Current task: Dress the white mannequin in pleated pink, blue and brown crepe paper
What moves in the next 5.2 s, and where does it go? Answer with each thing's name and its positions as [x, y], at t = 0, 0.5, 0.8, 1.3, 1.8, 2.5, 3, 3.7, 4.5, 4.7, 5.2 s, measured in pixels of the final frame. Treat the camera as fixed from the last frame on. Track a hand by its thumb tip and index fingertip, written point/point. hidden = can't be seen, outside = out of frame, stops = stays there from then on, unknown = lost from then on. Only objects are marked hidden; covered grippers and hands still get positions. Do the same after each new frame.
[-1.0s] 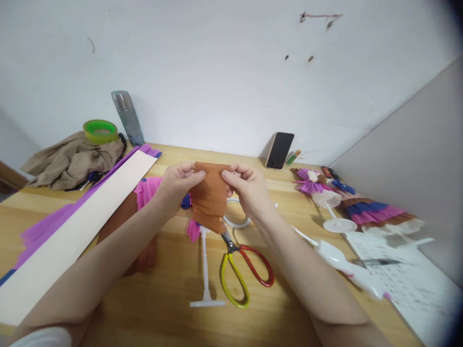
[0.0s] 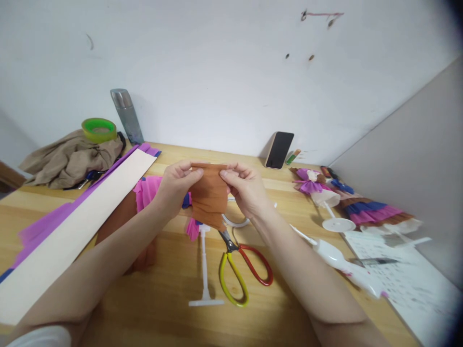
brown crepe paper strip: [209, 194] [212, 197] [209, 197] [210, 197] [210, 198] [209, 199] [211, 198] [210, 197] [209, 185] [213, 169] [208, 175]
left hand: [208, 171]/[211, 165] [210, 175]/[210, 171] [210, 174]/[206, 171] [211, 175]/[205, 173] [210, 173]/[203, 173] [209, 172]/[201, 171] [212, 174]/[205, 171] [207, 174]/[208, 176] [206, 174]/[210, 169] [212, 178]/[216, 168] [213, 176]/[210, 168]
right hand: [219, 173]/[222, 171] [221, 174]/[222, 173] [220, 173]/[223, 175] [219, 171]/[223, 174] [219, 171]/[221, 173] [218, 172]/[223, 174] [220, 171]/[224, 162] [221, 173]/[224, 179] [228, 164]/[237, 169] [230, 165]/[237, 166] [222, 169]/[224, 168]

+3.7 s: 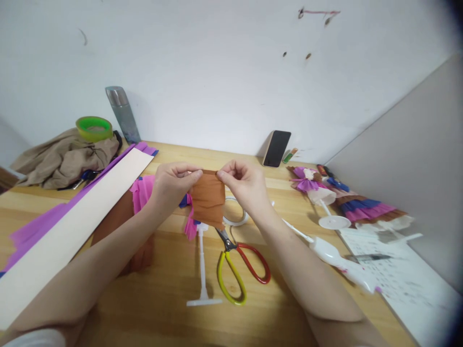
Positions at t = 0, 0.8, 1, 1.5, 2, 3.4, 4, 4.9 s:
brown crepe paper strip: [208, 197] [206, 184] [210, 168] [205, 174] [203, 172] [199, 212] [197, 195] [211, 190]
left hand: [204, 173]/[205, 175] [203, 173]/[207, 168] [209, 177]/[213, 167] [210, 175]/[208, 166] [210, 175]/[206, 168] [210, 168]/[208, 176] [200, 157]/[196, 168] [207, 171]/[206, 173]
right hand: [218, 172]/[222, 178] [225, 163]/[234, 168] [227, 164]/[234, 165] [219, 168]/[221, 167] [219, 170]/[218, 169] [220, 171]/[218, 175] [213, 186]/[208, 172] [215, 189]/[213, 182]

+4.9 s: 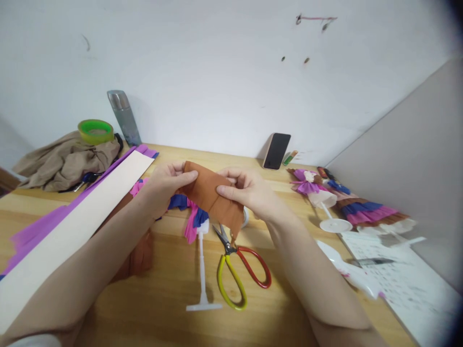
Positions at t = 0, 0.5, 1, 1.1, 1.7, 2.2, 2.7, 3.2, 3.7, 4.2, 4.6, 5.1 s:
brown crepe paper strip: [211, 193] [203, 178] [209, 175] [212, 177] [214, 165] [238, 156] [236, 196] [222, 171] [216, 167] [216, 178] [212, 178] [209, 180]
left hand: [207, 174]/[206, 176] [178, 154]/[176, 156] [178, 157]/[174, 158] [179, 158]/[175, 158] [172, 148]/[175, 147] [196, 166]/[207, 157] [212, 178]/[219, 187] [203, 171]/[205, 145] [206, 175]/[204, 167] [205, 173]/[204, 178] [203, 173]/[202, 173] [200, 171]/[197, 175]
right hand: [215, 192]/[213, 185] [226, 185]/[234, 185] [236, 172]/[232, 160] [240, 170]/[234, 161] [241, 167]/[239, 155] [250, 163]/[249, 148] [245, 178]/[240, 165] [232, 175]/[234, 150] [234, 179]/[237, 159] [235, 175]/[238, 172] stops

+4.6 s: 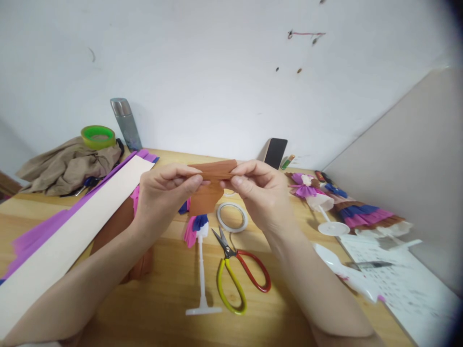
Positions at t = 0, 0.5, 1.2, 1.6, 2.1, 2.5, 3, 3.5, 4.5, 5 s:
brown crepe paper strip: [211, 181] [208, 184] [210, 187] [211, 186] [210, 189] [209, 186] [209, 186] [208, 187] [213, 195] [214, 198]

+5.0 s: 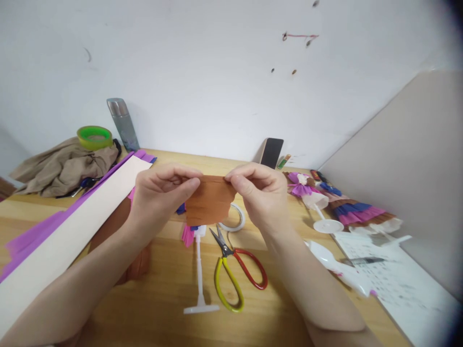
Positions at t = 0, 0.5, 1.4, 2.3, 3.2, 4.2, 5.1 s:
brown crepe paper strip: [210, 198] [207, 199] [208, 196] [205, 192] [208, 186] [204, 188] [209, 188]
right hand: [230, 175]/[230, 182] [226, 181]/[224, 170] [231, 176]/[226, 173] [230, 182]/[236, 181] [230, 183]/[244, 185] [223, 181]/[232, 184] [228, 182]/[236, 184]

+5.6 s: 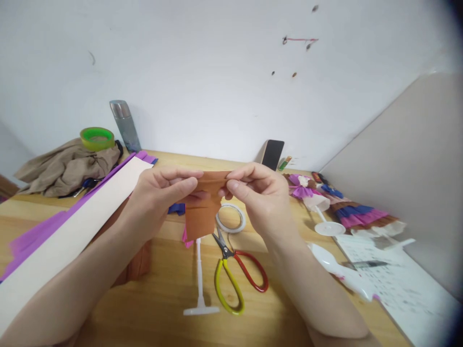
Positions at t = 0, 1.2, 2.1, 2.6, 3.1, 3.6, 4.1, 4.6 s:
brown crepe paper strip: [204, 200] [196, 198] [198, 199] [199, 198] [201, 198] [199, 195] [198, 196] [201, 188]
left hand: [202, 180]/[201, 176] [194, 177]/[196, 174] [201, 186]/[200, 178] [200, 183]/[199, 179] [197, 183]/[197, 181] [205, 194]/[204, 174] [201, 182]/[193, 183] [197, 187]/[198, 190]

